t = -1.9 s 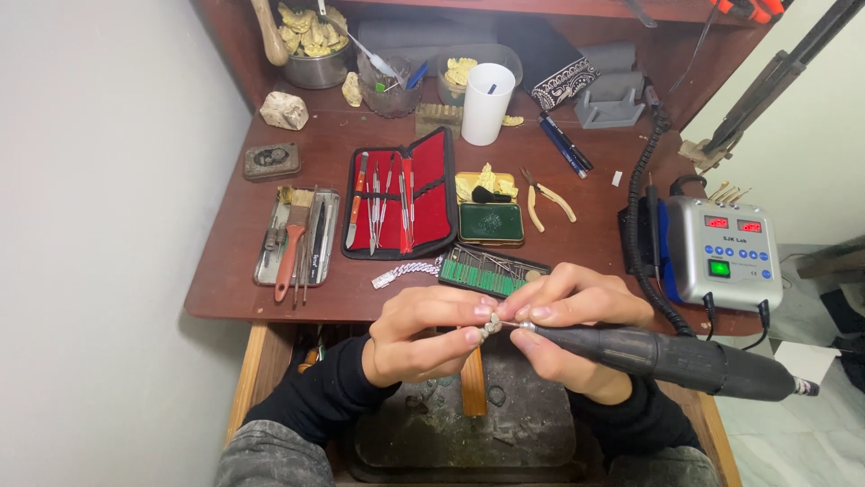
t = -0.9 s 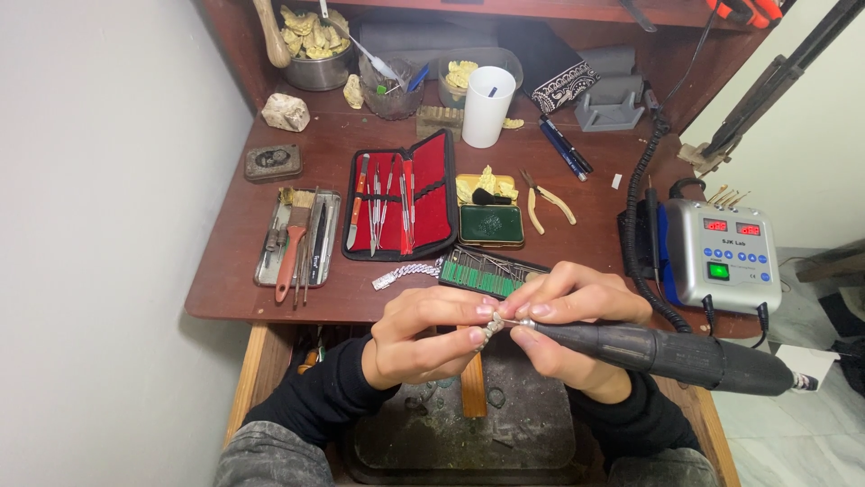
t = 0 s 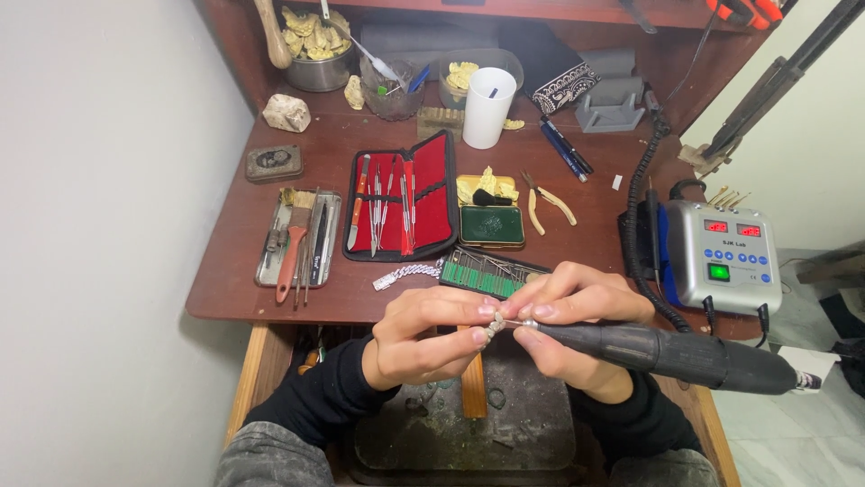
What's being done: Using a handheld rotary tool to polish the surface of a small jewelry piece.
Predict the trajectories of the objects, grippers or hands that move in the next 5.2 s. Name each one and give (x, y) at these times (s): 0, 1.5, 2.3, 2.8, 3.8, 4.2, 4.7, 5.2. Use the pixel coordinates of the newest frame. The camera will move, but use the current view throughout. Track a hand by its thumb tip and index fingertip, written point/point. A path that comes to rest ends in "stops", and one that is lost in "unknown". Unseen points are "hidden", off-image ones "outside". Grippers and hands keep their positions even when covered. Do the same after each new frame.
black rotary tool handpiece: (665, 353) (664, 352) (665, 354) (666, 355) (667, 355) (666, 355) (660, 358) (626, 369)
small silver chain jewelry piece: (493, 326) (494, 326) (495, 326) (494, 327) (494, 329) (493, 329) (488, 332) (477, 334)
left hand: (489, 331)/(489, 340) (487, 332)/(488, 341) (487, 334)/(488, 342) (486, 335)/(488, 344) (487, 336)/(489, 342) (488, 334)/(490, 342) (481, 339)/(482, 348) (480, 342)/(461, 344)

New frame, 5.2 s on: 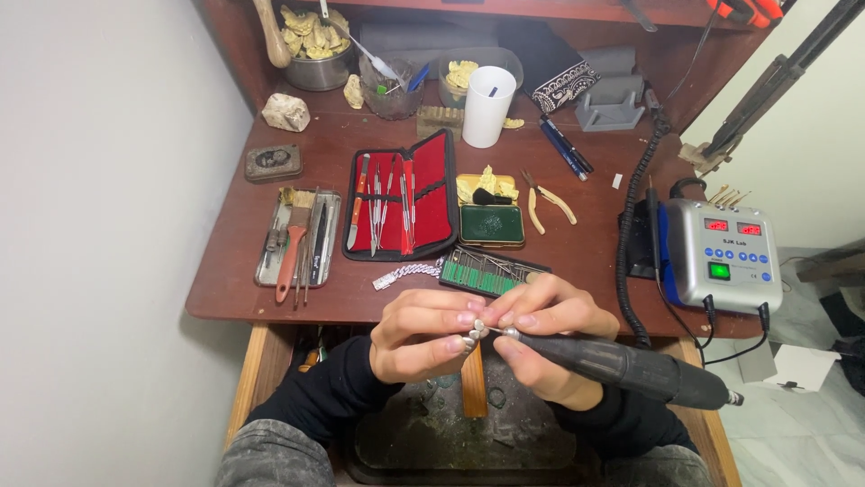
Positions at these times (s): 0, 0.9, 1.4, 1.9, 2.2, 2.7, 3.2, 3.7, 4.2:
black rotary tool handpiece: (624, 367) (636, 362) (646, 346) stops
left hand: (480, 340)/(460, 342) (481, 339)/(464, 342) (481, 329)/(478, 343) stops

